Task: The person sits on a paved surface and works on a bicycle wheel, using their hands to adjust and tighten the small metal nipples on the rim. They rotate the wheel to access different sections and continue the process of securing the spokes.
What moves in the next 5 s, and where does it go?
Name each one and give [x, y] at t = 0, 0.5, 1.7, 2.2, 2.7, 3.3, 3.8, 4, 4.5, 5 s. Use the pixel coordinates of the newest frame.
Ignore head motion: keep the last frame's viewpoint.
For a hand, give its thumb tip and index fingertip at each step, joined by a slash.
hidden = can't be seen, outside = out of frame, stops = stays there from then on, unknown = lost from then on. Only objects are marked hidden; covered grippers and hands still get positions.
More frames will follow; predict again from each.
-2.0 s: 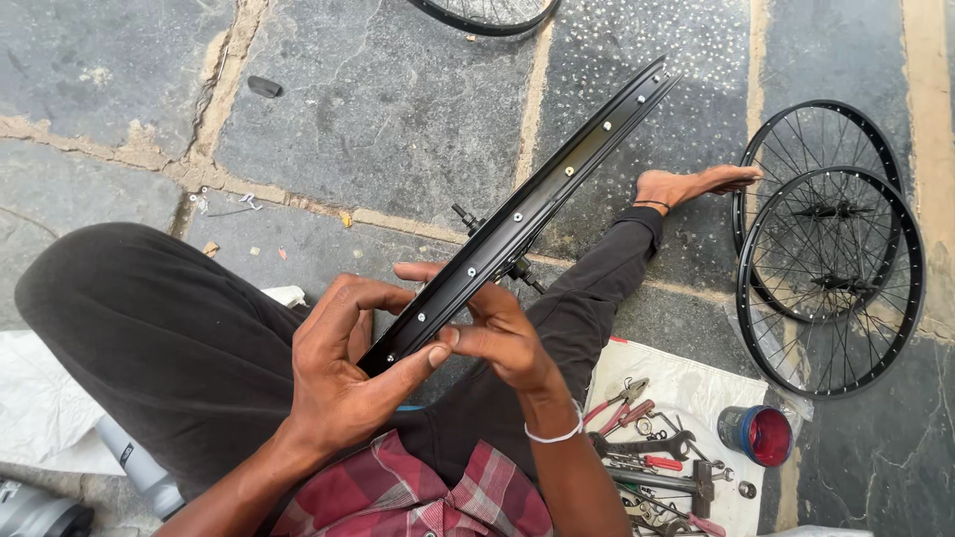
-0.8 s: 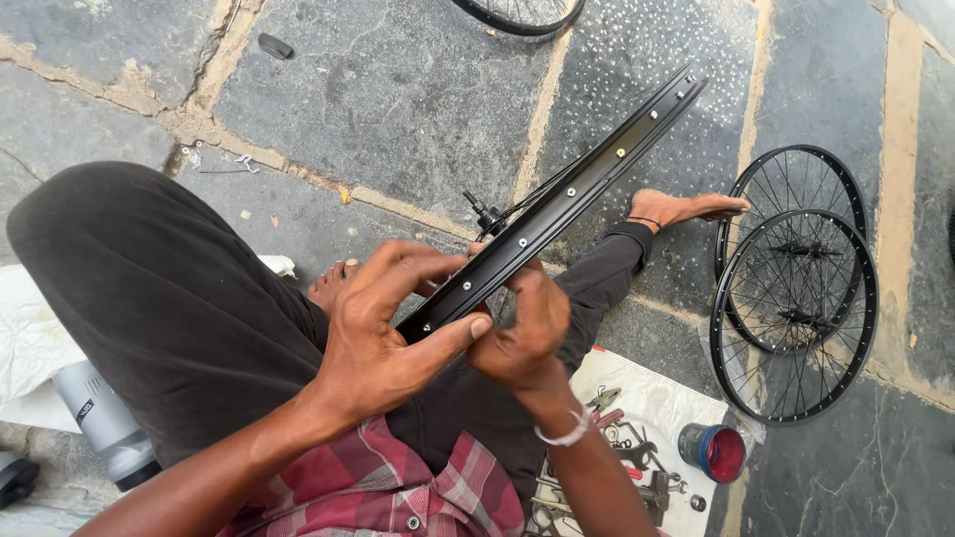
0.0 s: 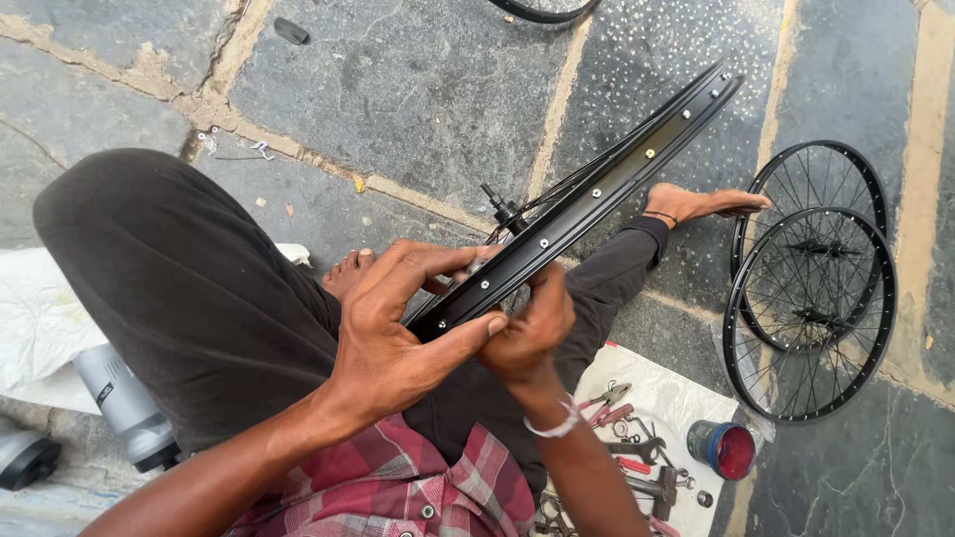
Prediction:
black spoked bicycle wheel: [575, 213] [543, 210] [560, 195] [565, 199] [583, 209] [551, 198] [545, 189] [543, 191] [550, 185] [562, 195]
small round metal spoke wrench: [515, 300] hidden hidden hidden hidden [504, 271] hidden hidden hidden hidden
left hand: [493, 322]/[475, 250] [470, 324]/[465, 245] [478, 319]/[477, 259] [490, 327]/[472, 256] [499, 331]/[476, 262] [462, 305]/[458, 246] [474, 313]/[446, 264] [467, 320]/[445, 277] [458, 308]/[459, 234] [486, 313]/[455, 240]
right hand: [466, 270]/[503, 253] [462, 320]/[465, 286] [458, 303]/[496, 277] [468, 302]/[508, 290] [477, 277]/[516, 276] [493, 301]/[521, 274] [471, 306]/[468, 240] [477, 304]/[446, 254] [443, 307]/[472, 278] [468, 282]/[498, 274]

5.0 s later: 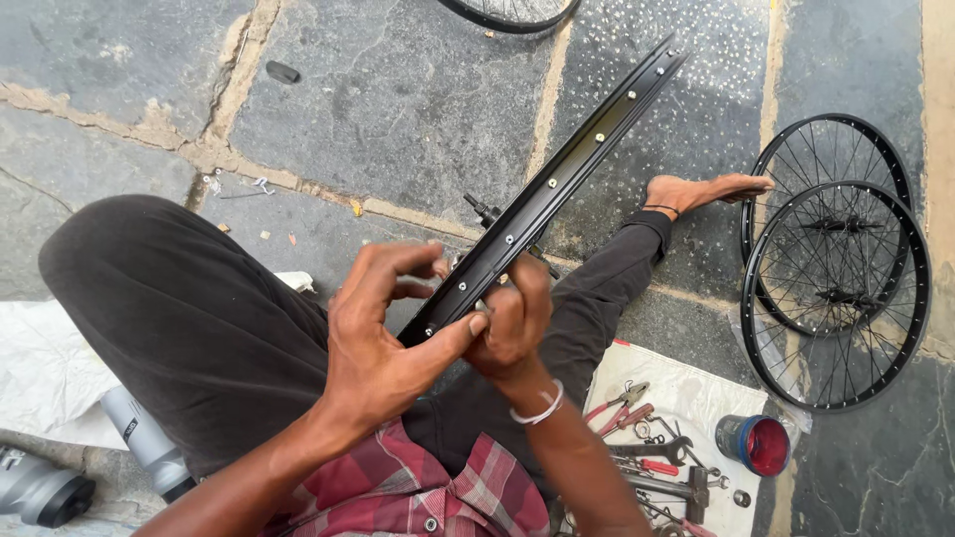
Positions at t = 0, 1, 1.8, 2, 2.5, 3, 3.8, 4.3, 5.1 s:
black spoked bicycle wheel: [537, 198] [549, 193] [563, 105] [555, 104] [557, 96] [563, 108] [547, 108] [538, 104] [529, 97]
left hand: [473, 317]/[439, 249] [476, 297]/[457, 218] [505, 208]/[498, 153] [509, 197]/[499, 120] [520, 201]/[499, 159] [519, 205]/[512, 162] [506, 202]/[492, 149] [496, 215]/[498, 157] [498, 201]/[478, 167]
right hand: [459, 290]/[486, 280] [478, 290]/[470, 261] [519, 199]/[529, 171] [522, 209]/[523, 152] [519, 180]/[531, 152] [519, 208]/[544, 166] [497, 171]/[528, 164] [485, 218]/[506, 190] [496, 195]/[497, 152]

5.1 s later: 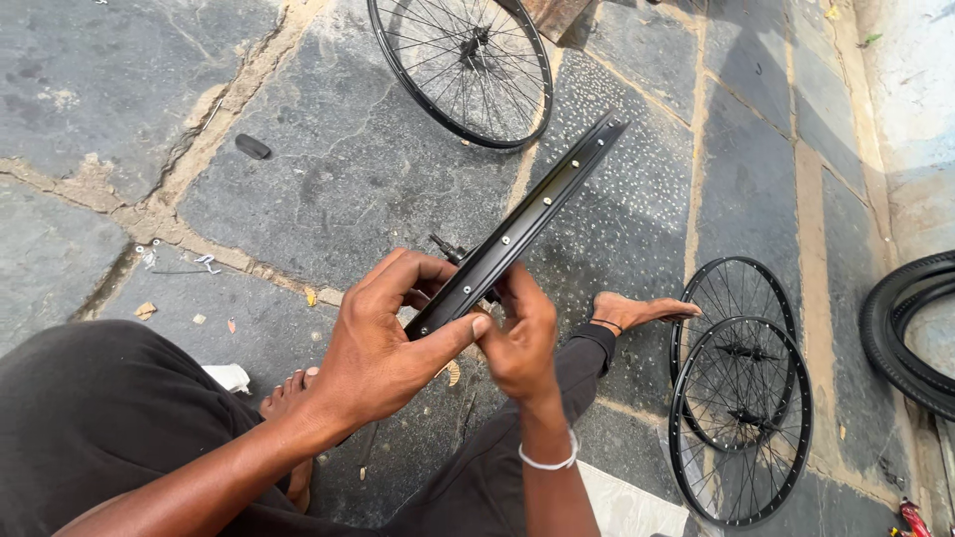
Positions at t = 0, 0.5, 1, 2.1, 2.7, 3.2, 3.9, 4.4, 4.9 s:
black spoked bicycle wheel: [516, 231] [525, 231] [525, 238] [530, 232] [545, 249] [540, 248] [553, 260] [529, 239] [520, 238]
left hand: [482, 322]/[460, 285] [473, 323]/[469, 270] [475, 329]/[464, 273] [473, 331]/[471, 269] [483, 335]/[474, 266] [483, 331]/[475, 269] [489, 356]/[492, 287] [462, 332]/[458, 297] [476, 330]/[456, 291]
right hand: [472, 311]/[474, 269] [458, 319]/[480, 304] [476, 315]/[480, 270] [460, 309]/[480, 292] [462, 330]/[479, 304] [477, 316]/[495, 259] [464, 349]/[480, 322] [494, 330]/[510, 312] [481, 321]/[464, 266]

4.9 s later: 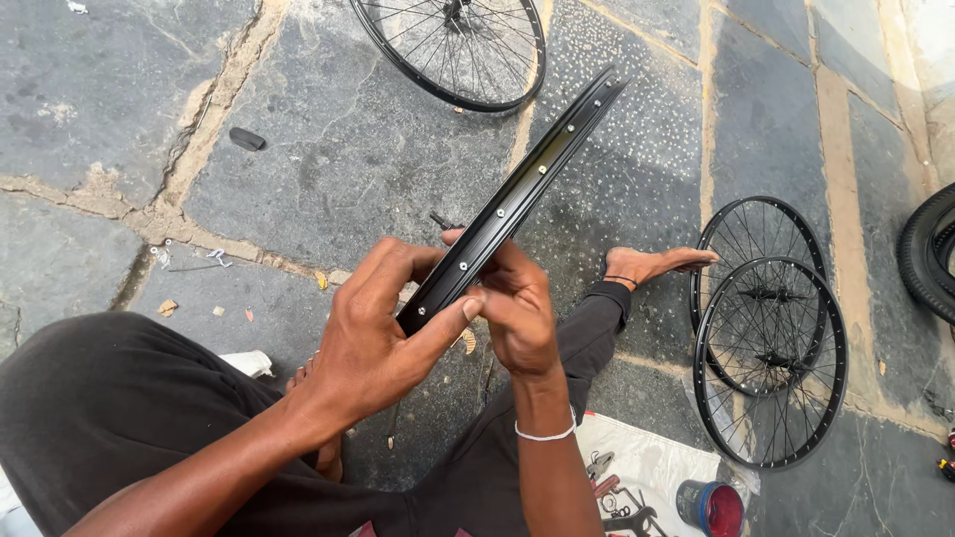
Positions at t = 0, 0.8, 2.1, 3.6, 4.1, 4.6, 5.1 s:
black spoked bicycle wheel: [510, 206] [517, 221] [520, 217] [537, 220] [520, 208] [528, 217] [535, 215]
small round metal spoke wrench: hidden hidden [479, 295] hidden hidden hidden [503, 294]
left hand: [472, 305]/[450, 267] [468, 318]/[461, 253] [468, 324]/[442, 275] [486, 318]/[463, 260] [454, 298]/[438, 238] [475, 309]/[461, 273] [481, 314]/[459, 251]
right hand: [479, 296]/[457, 240] [472, 288]/[485, 281] [455, 297]/[456, 267] [460, 266]/[482, 247] [463, 303]/[463, 272] [478, 297]/[484, 259] [472, 261]/[501, 263]

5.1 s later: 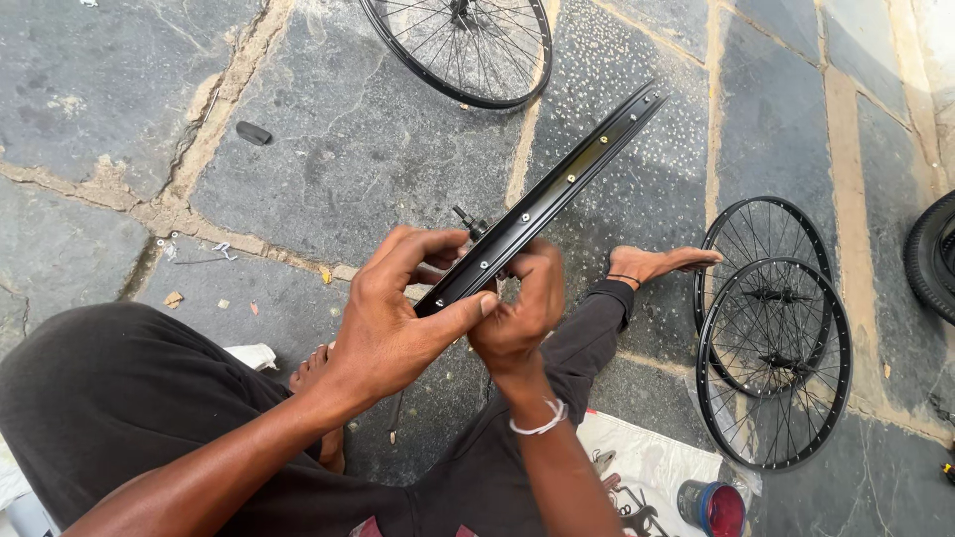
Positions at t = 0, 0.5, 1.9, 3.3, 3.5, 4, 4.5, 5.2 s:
black spoked bicycle wheel: [537, 206] [530, 218] [503, 199] [520, 213] [537, 225] [540, 204] [523, 205] [521, 242]
small round metal spoke wrench: [507, 286] hidden hidden hidden hidden hidden hidden [446, 289]
left hand: [485, 304]/[463, 243] [478, 309]/[474, 281] [465, 301]/[452, 269] [466, 314]/[461, 266] [477, 321]/[473, 261] [492, 278]/[483, 237] [469, 305]/[462, 265] [448, 309]/[440, 267]
right hand: [477, 254]/[505, 256] [484, 297]/[483, 231] [469, 288]/[438, 227] [469, 284]/[466, 262] [466, 274]/[483, 264] [472, 290]/[463, 278] [455, 311]/[464, 290] [433, 307]/[452, 285]

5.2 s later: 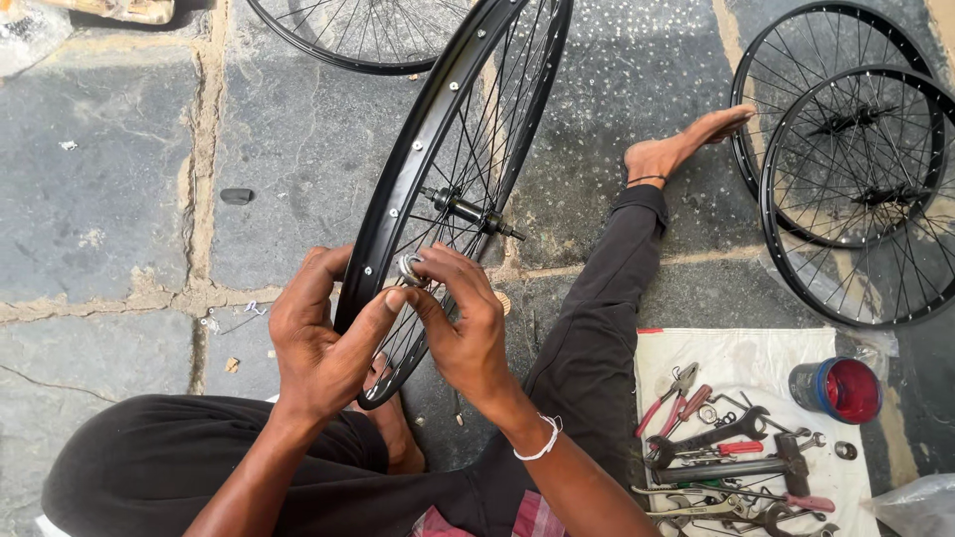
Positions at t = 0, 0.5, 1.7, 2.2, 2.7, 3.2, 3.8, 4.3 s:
black spoked bicycle wheel: [452, 194] [456, 193] [423, 161] [429, 152] [429, 161] [434, 164] [425, 167] [416, 173]
small round metal spoke wrench: [410, 268] [404, 263] hidden hidden hidden [453, 263] hidden hidden
left hand: [399, 292]/[376, 253] [403, 296]/[368, 259] [413, 282]/[395, 241] [420, 284]/[390, 224] [413, 288]/[380, 240] [420, 269]/[403, 234] [425, 291]/[400, 255] [411, 301]/[405, 246]
right hand: [403, 291]/[416, 263] [406, 304]/[392, 249] [439, 268]/[427, 224] [421, 259]/[431, 223] [400, 275]/[426, 243] [447, 296]/[462, 267] [426, 275]/[412, 229] [394, 304]/[423, 259]

